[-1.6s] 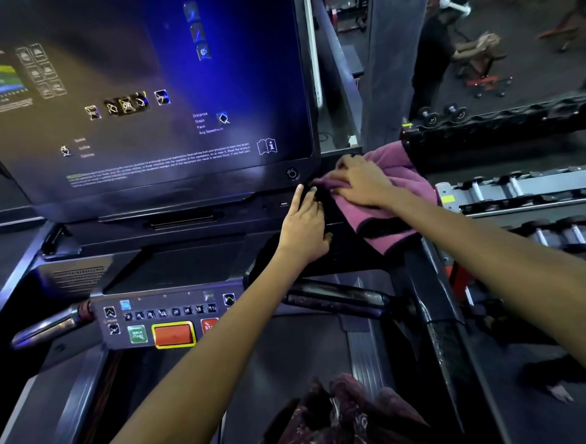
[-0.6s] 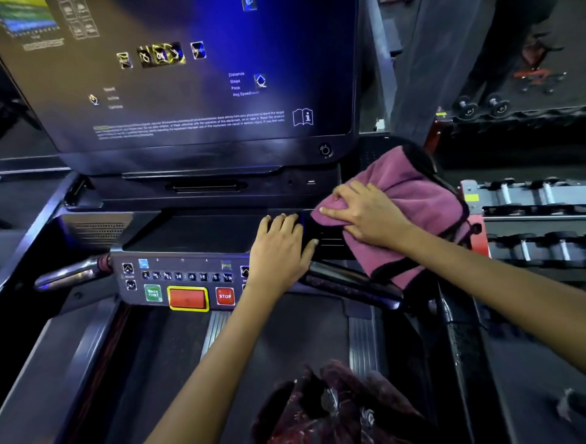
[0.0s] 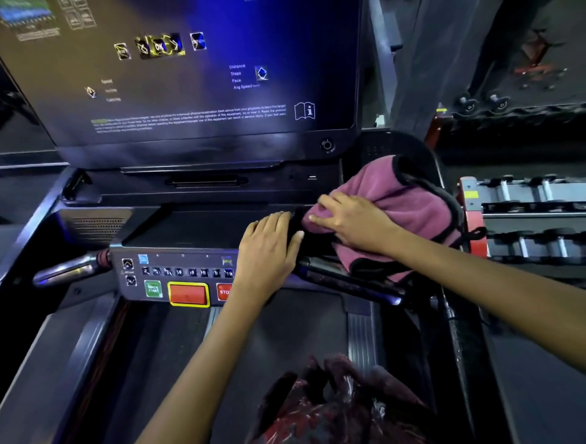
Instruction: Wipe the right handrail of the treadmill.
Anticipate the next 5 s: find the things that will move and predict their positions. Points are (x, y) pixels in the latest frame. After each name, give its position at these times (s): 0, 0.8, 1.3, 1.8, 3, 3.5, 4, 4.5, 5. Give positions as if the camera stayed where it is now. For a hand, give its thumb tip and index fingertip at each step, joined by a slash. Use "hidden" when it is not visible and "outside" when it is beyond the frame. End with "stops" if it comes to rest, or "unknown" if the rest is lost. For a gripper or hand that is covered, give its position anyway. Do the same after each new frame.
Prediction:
pink cleaning cloth with black trim: (389, 215) (395, 212) (396, 212) (394, 208) (380, 205) (383, 204) (403, 206) (430, 208) (383, 265)
left hand: (297, 233)/(285, 226) (281, 241)/(278, 227) (280, 241)/(277, 227) (283, 242)/(275, 229) (281, 239)/(278, 217) (282, 239)/(278, 218) (281, 239)/(276, 217) (281, 239)/(276, 218) (282, 244)/(277, 224)
right hand: (337, 225)/(322, 220) (354, 234)/(329, 227) (349, 228)/(327, 223) (343, 230)/(323, 231) (331, 239)/(320, 231) (334, 241)/(327, 236) (365, 239)/(345, 239) (387, 221)/(371, 215) (326, 278)/(307, 265)

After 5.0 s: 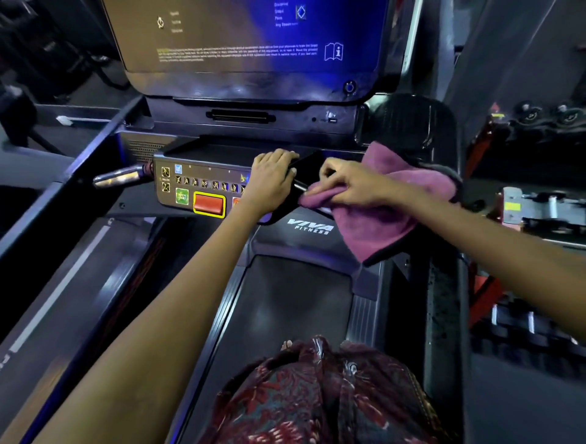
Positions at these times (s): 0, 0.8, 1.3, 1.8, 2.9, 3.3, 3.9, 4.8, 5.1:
pink cleaning cloth with black trim: (380, 200) (369, 195) (384, 200) (398, 203) (395, 206) (390, 205) (397, 205) (486, 227) (487, 250)
left hand: (293, 170)/(293, 158) (290, 168)/(294, 152) (290, 167)/(294, 151) (300, 187)/(297, 175) (303, 207)/(314, 169) (305, 211)/(314, 173) (306, 214)/(314, 173) (306, 210)/(313, 173) (305, 207)/(313, 173)
right hand: (326, 202)/(312, 193) (320, 214)/(303, 205) (336, 222)/(322, 213) (362, 234)/(346, 224) (376, 222)/(357, 207) (358, 202)/(348, 185) (368, 212)/(355, 197) (413, 208)/(412, 204) (411, 236)/(409, 230)

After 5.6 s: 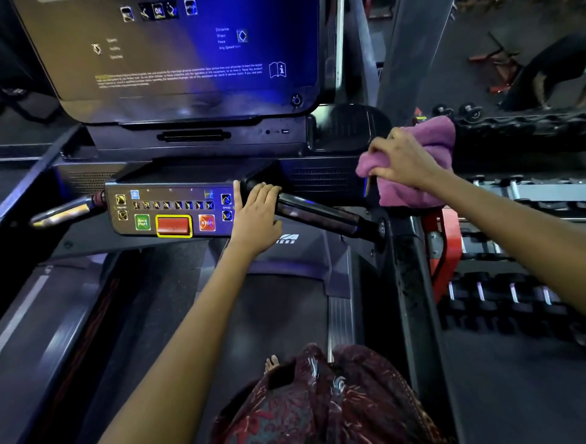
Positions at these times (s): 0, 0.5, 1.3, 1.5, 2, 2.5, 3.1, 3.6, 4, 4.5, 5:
pink cleaning cloth with black trim: (414, 165) (411, 165) (394, 162) (388, 165) (345, 160) (388, 161) (352, 160) (401, 165) (403, 171) (402, 151) (375, 150)
left hand: (274, 216)/(276, 183) (273, 217)/(276, 185) (273, 215)/(276, 184) (274, 217)/(275, 187) (274, 223)/(272, 192) (276, 223)/(277, 193) (273, 225)/(274, 193) (278, 220)/(274, 192) (319, 193)/(313, 188) (319, 200)/(312, 217) (321, 198)/(312, 215)
right hand: (372, 172)/(375, 153) (363, 190)/(365, 180) (361, 191)/(356, 192) (344, 188)/(342, 189) (290, 188)/(287, 188) (348, 181)/(337, 183) (301, 181)/(294, 180) (371, 147)/(364, 137) (373, 158)/(378, 147) (373, 122)/(371, 119) (332, 132)/(332, 129)

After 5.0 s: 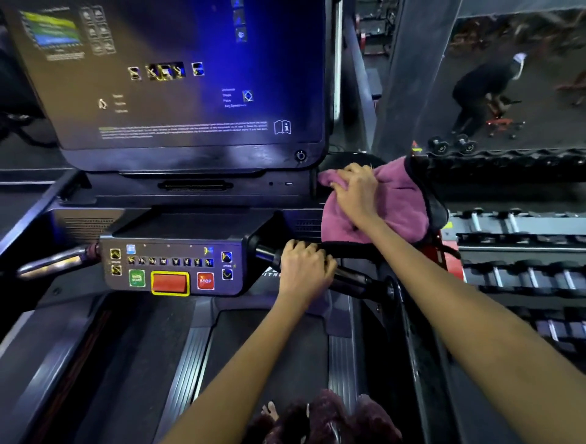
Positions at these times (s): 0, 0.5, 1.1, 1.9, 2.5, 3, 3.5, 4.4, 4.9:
pink cleaning cloth with black trim: (380, 203) (336, 192) (336, 195) (349, 198) (378, 203) (404, 219) (432, 308) (408, 228) (415, 260)
left hand: (325, 256)/(316, 272) (325, 256)/(318, 273) (325, 258)/(316, 276) (324, 256)/(314, 273) (325, 255)/(314, 273) (326, 254)/(315, 272) (326, 254)/(316, 271) (325, 257)/(315, 275) (334, 249)/(319, 246)
right hand: (336, 184)/(336, 181) (289, 188)/(283, 179) (296, 184)/(291, 176) (311, 212)/(299, 204) (341, 212)/(335, 204) (373, 205)/(379, 195) (398, 298)/(393, 279) (386, 199)/(392, 188) (386, 234)/(390, 220)

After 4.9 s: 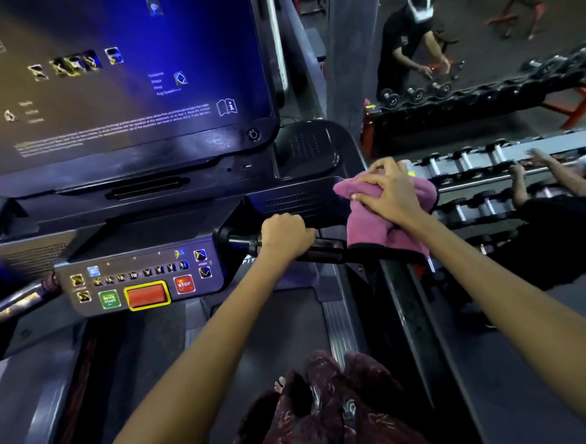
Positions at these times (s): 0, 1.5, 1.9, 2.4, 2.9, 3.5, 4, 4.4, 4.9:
pink cleaning cloth with black trim: (385, 215) (428, 361) (440, 361) (441, 350) (463, 424) (450, 406) (455, 424) outside outside
left hand: (307, 222)/(292, 222) (351, 241)/(383, 220) (390, 252)/(403, 242) (395, 242)/(402, 246) (432, 254)/(415, 238) (434, 259)/(434, 246) (439, 290)/(442, 275) (442, 292)/(455, 280) (461, 359)/(456, 337)
right hand: (353, 197)/(355, 182) (385, 296)/(411, 278) (395, 288)/(420, 279) (387, 280)/(405, 274) (407, 324)/(426, 327) (404, 323)/(421, 328) (418, 333)/(434, 339) (440, 400)/(460, 406) outside

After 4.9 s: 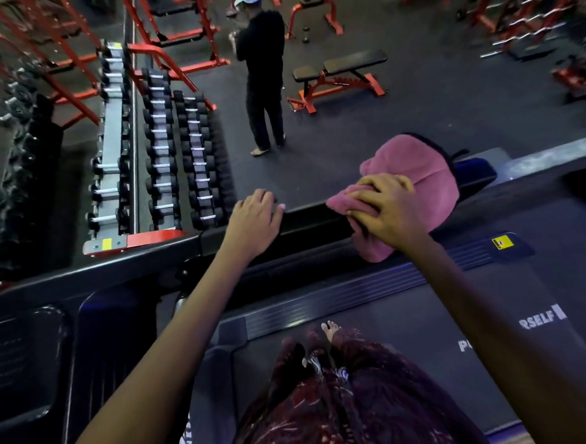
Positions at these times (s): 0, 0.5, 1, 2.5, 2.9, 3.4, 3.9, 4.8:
pink cleaning cloth with black trim: (401, 192) (437, 183) (454, 182) (471, 213) (440, 217) (428, 218) (427, 218) (413, 224)
left hand: (284, 203)/(270, 208) (305, 199)/(296, 204) (308, 197)/(298, 205) (359, 195)/(339, 199) (359, 194)/(338, 202) (405, 185)/(410, 167) (433, 185)/(447, 172) (433, 183)/(445, 171)
right hand: (347, 208)/(346, 197) (384, 199)/(385, 189) (403, 193)/(403, 184) (449, 174)/(457, 170) (442, 187)/(462, 170) (444, 191)/(463, 186) (455, 194)/(470, 193) (446, 203)/(464, 204)

